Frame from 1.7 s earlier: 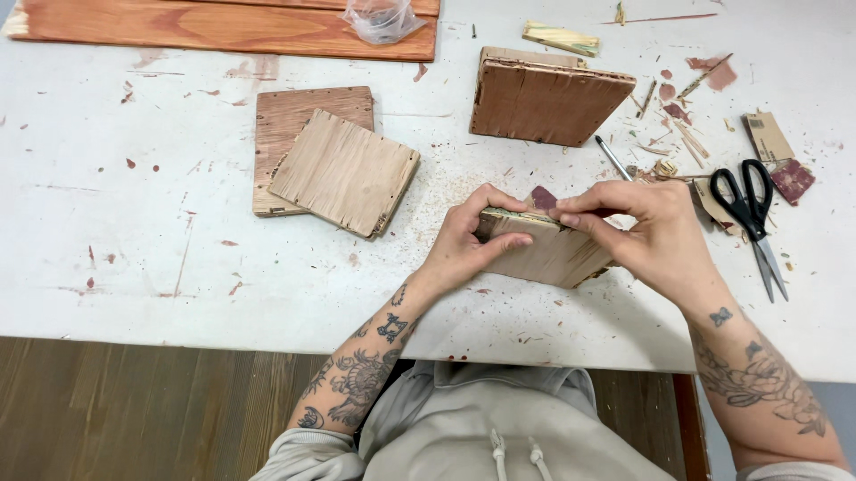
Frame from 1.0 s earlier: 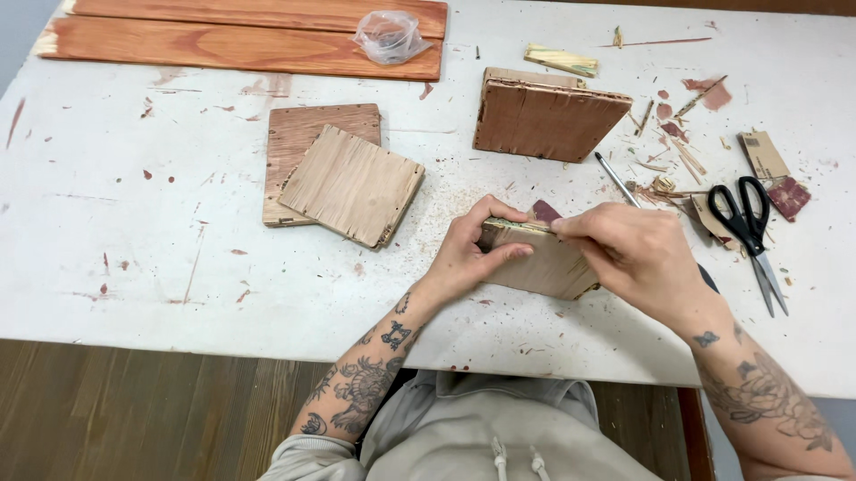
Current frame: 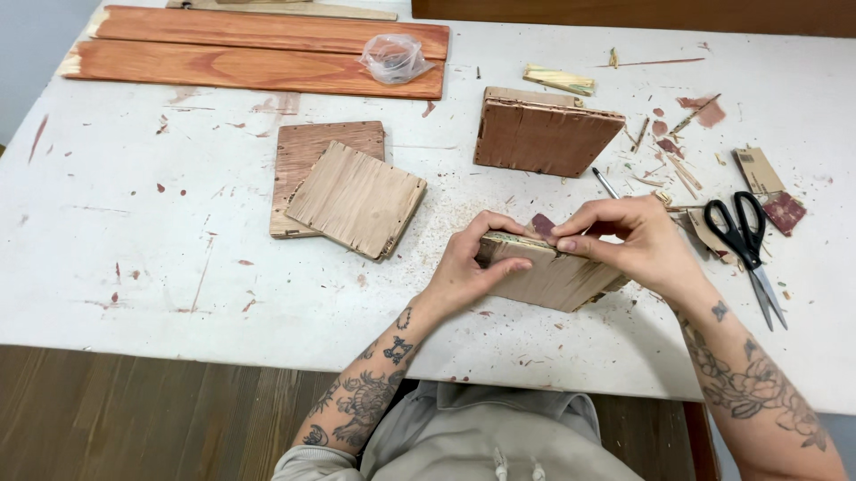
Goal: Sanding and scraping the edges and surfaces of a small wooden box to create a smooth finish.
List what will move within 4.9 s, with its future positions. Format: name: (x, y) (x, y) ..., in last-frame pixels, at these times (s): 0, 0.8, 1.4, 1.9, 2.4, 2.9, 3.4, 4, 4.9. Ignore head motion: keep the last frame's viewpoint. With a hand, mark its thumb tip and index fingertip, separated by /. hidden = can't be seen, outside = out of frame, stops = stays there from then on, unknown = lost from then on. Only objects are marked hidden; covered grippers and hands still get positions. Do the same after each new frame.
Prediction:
left hand: (533, 266)/(523, 228) (554, 270)/(542, 250) (555, 263)/(555, 261) (557, 266)/(553, 263) (556, 269)/(567, 263) (546, 269)/(551, 270) (515, 206)/(524, 172) (550, 273)/(552, 239) (548, 274)/(549, 239)
right hand: (559, 248)/(554, 234) (561, 248)/(559, 245) (559, 248)/(554, 238) (562, 245)/(557, 236) (560, 246)/(557, 239) (556, 252)/(553, 242) (557, 245)/(558, 240) (564, 245)/(563, 249) (557, 250)/(554, 252)

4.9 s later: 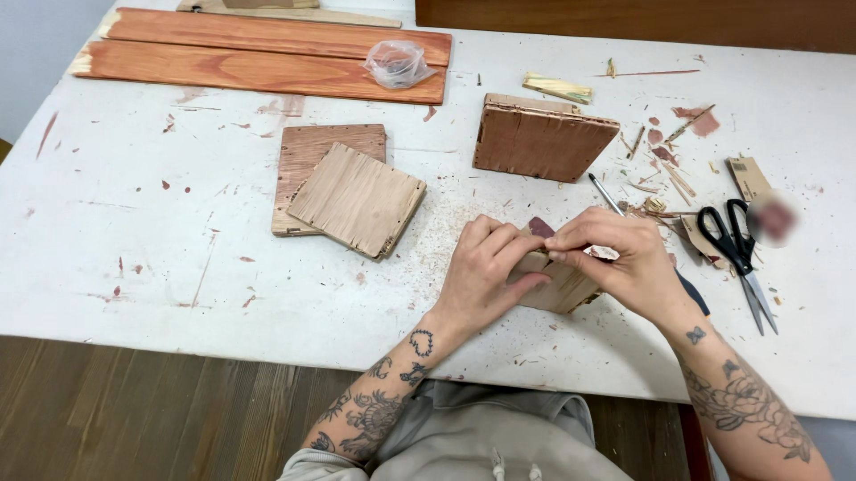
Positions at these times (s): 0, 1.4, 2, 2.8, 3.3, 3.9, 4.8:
left hand: (543, 276)/(545, 243) (545, 276)/(540, 248) (541, 272)/(531, 245) (546, 281)/(559, 263) (552, 269)/(560, 263) (540, 298)/(538, 303) (543, 286)/(549, 244)
right hand: (551, 252)/(548, 254) (552, 251)/(547, 250) (549, 243)/(549, 244) (551, 249)/(550, 245) (547, 245)/(546, 237) (558, 236)/(558, 227) (572, 245)/(573, 238)

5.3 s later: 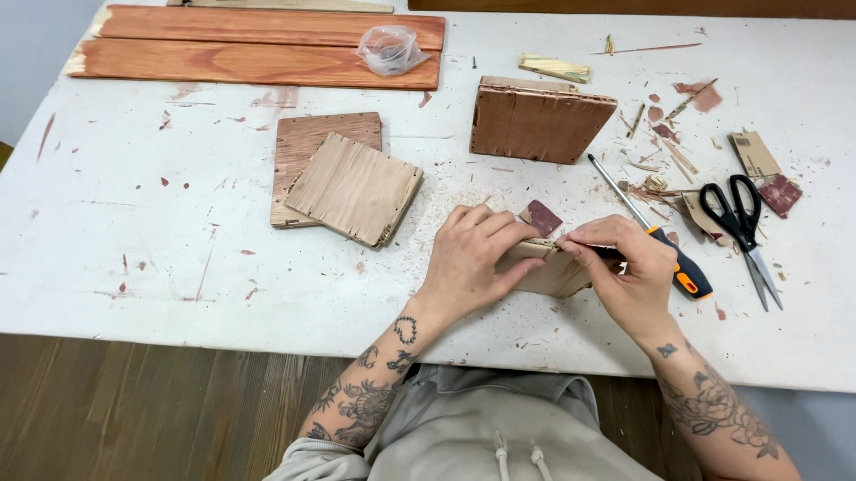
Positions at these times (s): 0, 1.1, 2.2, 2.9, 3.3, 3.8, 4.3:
right hand: (565, 242)/(570, 237) (566, 250)/(577, 250) (560, 242)/(560, 245) (551, 240)/(550, 240) (561, 253)/(558, 263) (557, 242)/(556, 240) (566, 255)/(553, 260)

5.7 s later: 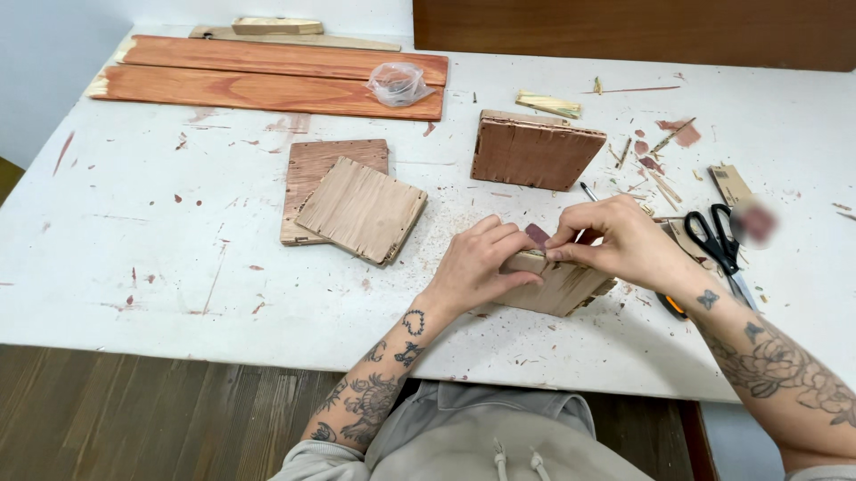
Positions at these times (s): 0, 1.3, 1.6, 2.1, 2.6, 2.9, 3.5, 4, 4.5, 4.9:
light square plywood panel: (543, 282) (547, 277) (547, 278) (547, 278) (549, 277) (549, 278) (543, 275) (536, 282) (561, 280) (566, 276)
left hand: (537, 279)/(533, 250) (541, 276)/(547, 235) (543, 280)/(547, 241) (544, 279)/(564, 260) (549, 275)/(557, 254) (554, 273)/(548, 271) (542, 273)/(544, 276) (501, 218)/(514, 188) (582, 277)/(587, 270) (584, 273)/(583, 268)
right hand: (551, 255)/(551, 253) (567, 242)/(569, 241) (558, 243)/(560, 244) (556, 245)/(556, 241) (559, 241)/(560, 237) (557, 243)/(559, 238) (566, 243)/(569, 238) (587, 232)/(590, 233) (600, 239)/(605, 240) (608, 238)/(612, 241)

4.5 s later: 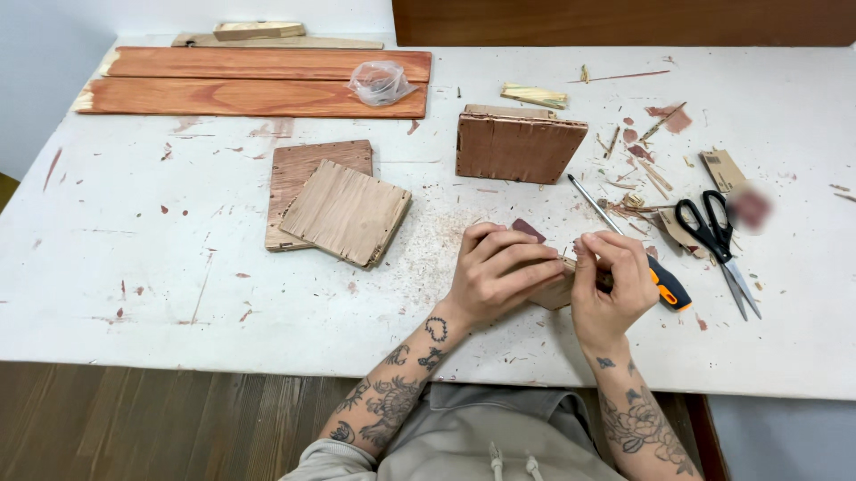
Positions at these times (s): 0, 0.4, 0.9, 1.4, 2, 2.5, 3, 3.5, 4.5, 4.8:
left hand: (562, 275)/(566, 268) (564, 271)/(563, 266) (560, 269)/(566, 266) (558, 269)/(553, 260) (556, 270)/(571, 263) (556, 269)/(556, 267) (503, 245)/(504, 240) (541, 276)/(547, 264) (543, 257)/(522, 245) (526, 259)/(522, 242)
right hand: (581, 235)/(585, 236) (588, 234)/(592, 237) (592, 231)/(596, 235) (586, 224)/(590, 228) (590, 230)/(593, 232) (580, 230)/(582, 233) (574, 232)/(577, 233) (566, 233)/(569, 233) (550, 217)/(554, 220) (559, 221)/(567, 223)

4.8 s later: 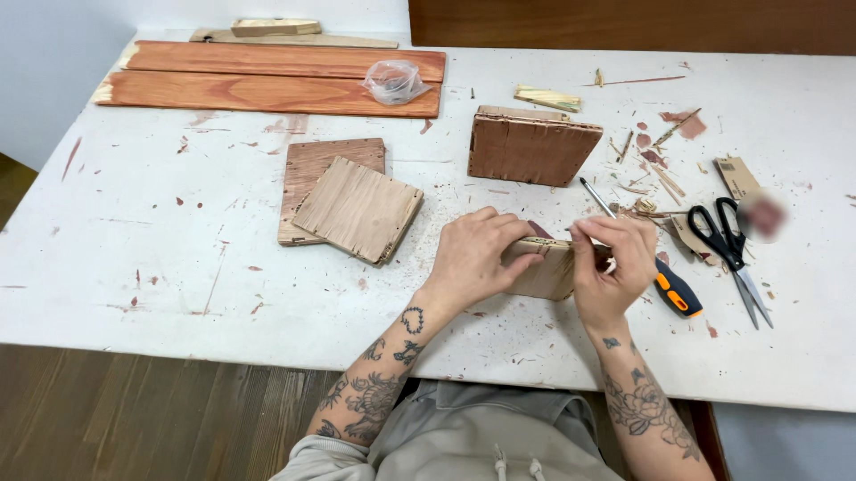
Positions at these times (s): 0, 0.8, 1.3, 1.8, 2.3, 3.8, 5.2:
left hand: (537, 257)/(533, 241) (524, 260)/(527, 238) (522, 264)/(526, 240) (520, 265)/(528, 240) (512, 269)/(528, 246) stops
right hand: (571, 220)/(579, 222) (556, 257)/(557, 254) (554, 260)/(553, 260) (553, 263)/(553, 263) (560, 265)/(552, 263) (557, 261)/(555, 260) (566, 254)/(554, 254)

